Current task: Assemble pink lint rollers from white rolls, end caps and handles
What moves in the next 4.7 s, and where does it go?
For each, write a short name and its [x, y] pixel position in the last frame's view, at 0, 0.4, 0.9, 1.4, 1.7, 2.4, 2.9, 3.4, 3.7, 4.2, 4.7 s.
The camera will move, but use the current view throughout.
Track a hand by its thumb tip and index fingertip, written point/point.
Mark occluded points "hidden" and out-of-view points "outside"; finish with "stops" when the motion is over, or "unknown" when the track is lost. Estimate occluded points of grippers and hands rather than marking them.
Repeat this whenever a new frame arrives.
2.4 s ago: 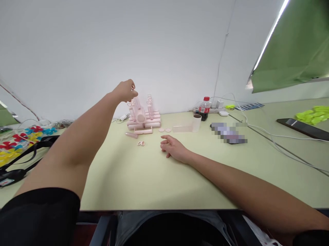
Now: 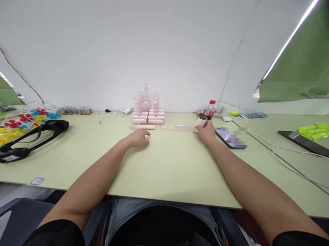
white adhesive roll: [201, 124] [201, 123] [186, 119] [174, 129] [175, 128] [169, 134] [169, 134] [174, 127] [177, 130] [178, 128] [172, 128]
round pink end cap: [164, 127] hidden hidden hidden [162, 135] [160, 130] [162, 129] hidden hidden hidden hidden
round pink end cap: [171, 128] [169, 133] [167, 143] [163, 144] [163, 144] [163, 144] [163, 144] [163, 144] [164, 145] [162, 137] [160, 128]
left hand: [164, 142]/[166, 136] [188, 133]/[188, 129] [184, 155]/[182, 151] [185, 148]/[182, 149] [180, 136]/[181, 132] [178, 131]/[176, 127] [179, 132]/[176, 121] [177, 140]/[178, 125] [181, 147]/[182, 137] [185, 141]/[176, 142] [179, 130]/[175, 126]
right hand: [212, 127]/[216, 123] [213, 126]/[217, 122] [199, 125]/[202, 118] [187, 135]/[189, 128] [187, 134]/[189, 126] [183, 140]/[180, 131] [183, 140]/[180, 131] [188, 133]/[191, 116] [190, 131]/[194, 121] [194, 126]/[200, 123] [195, 125]/[196, 126]

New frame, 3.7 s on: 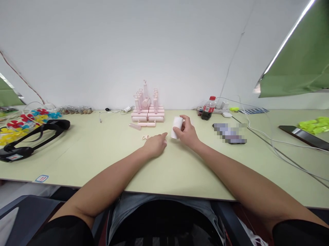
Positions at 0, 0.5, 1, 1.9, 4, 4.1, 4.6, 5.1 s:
white adhesive roll: [177, 127] [178, 125] [172, 125] [173, 122] [147, 119] [147, 119] [151, 124] [158, 130]
round pink end cap: [165, 141] [163, 134] [160, 125] [164, 120] hidden hidden hidden hidden
pink lint roller handle: [147, 124] [147, 124] [147, 124] [147, 124] hidden hidden [168, 136] [168, 144]
left hand: [181, 144]/[183, 134] [185, 137]/[176, 139] [179, 126]/[175, 123] [188, 134]/[181, 116] [168, 123]/[156, 107] [168, 123]/[156, 107] [171, 127]/[161, 112] [176, 129]/[170, 118]
right hand: [190, 128]/[194, 118] [194, 123]/[200, 119] [195, 121]/[196, 123] [195, 121]/[192, 121] [162, 128]/[162, 125] [165, 130]/[165, 127] [193, 134]/[189, 134] [185, 146]/[188, 141]

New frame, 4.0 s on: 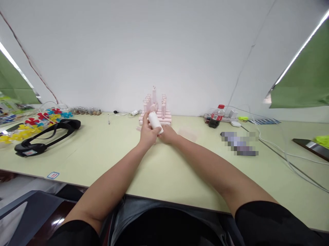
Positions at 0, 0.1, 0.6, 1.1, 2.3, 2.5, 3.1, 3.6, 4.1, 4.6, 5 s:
white adhesive roll: [155, 123] [155, 123] [159, 128] [165, 134] [169, 142] [169, 142] [169, 135] [173, 138] [170, 135] [175, 138] [173, 139]
pink lint roller handle: hidden hidden [176, 141] [176, 149] [171, 154] [172, 152] [177, 146] [182, 145] [182, 151] [183, 149] [182, 148]
left hand: [176, 128]/[164, 112] [176, 127]/[165, 112] [179, 132]/[169, 116] [183, 134]/[177, 122] [188, 144]/[191, 135] [189, 145]/[192, 138] [189, 150]/[186, 124] [193, 153]/[189, 126] [191, 138]/[185, 126] [195, 144]/[190, 127] [186, 151]/[194, 132]
right hand: [169, 132]/[168, 129] [171, 134]/[171, 131] [199, 140]/[196, 140] [191, 152]/[194, 147] [188, 155]/[193, 154] [187, 153]/[193, 151] [191, 147]/[191, 140] [198, 133]/[199, 130] [197, 133]/[192, 131] [198, 128]/[197, 138] [196, 133]/[189, 140]

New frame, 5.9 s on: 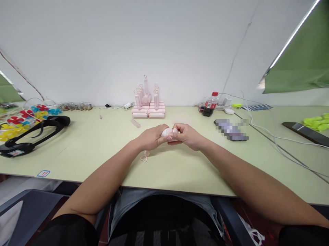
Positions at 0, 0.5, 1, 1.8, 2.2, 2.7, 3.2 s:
white adhesive roll: [167, 133] [165, 133] [163, 133] [165, 130] [177, 131] [175, 131] [179, 135]
pink lint roller handle: [170, 137] [166, 138] [165, 138] [168, 134] [174, 137] [171, 136] [176, 140]
small flat pink strip: [136, 123] [136, 123] [136, 123] [136, 123] [137, 126] [138, 129] [140, 132]
left hand: [189, 136]/[183, 137] [187, 138]/[181, 135] [187, 139]/[181, 134] [185, 125]/[185, 127] [166, 127]/[163, 129] [157, 121]/[156, 125] [152, 130]/[157, 127]
right hand: [183, 134]/[192, 134] [182, 135]/[186, 133] [183, 134]/[182, 132] [184, 135]/[186, 125] [184, 137]/[191, 120] [188, 137]/[188, 128] [169, 163]/[155, 167]

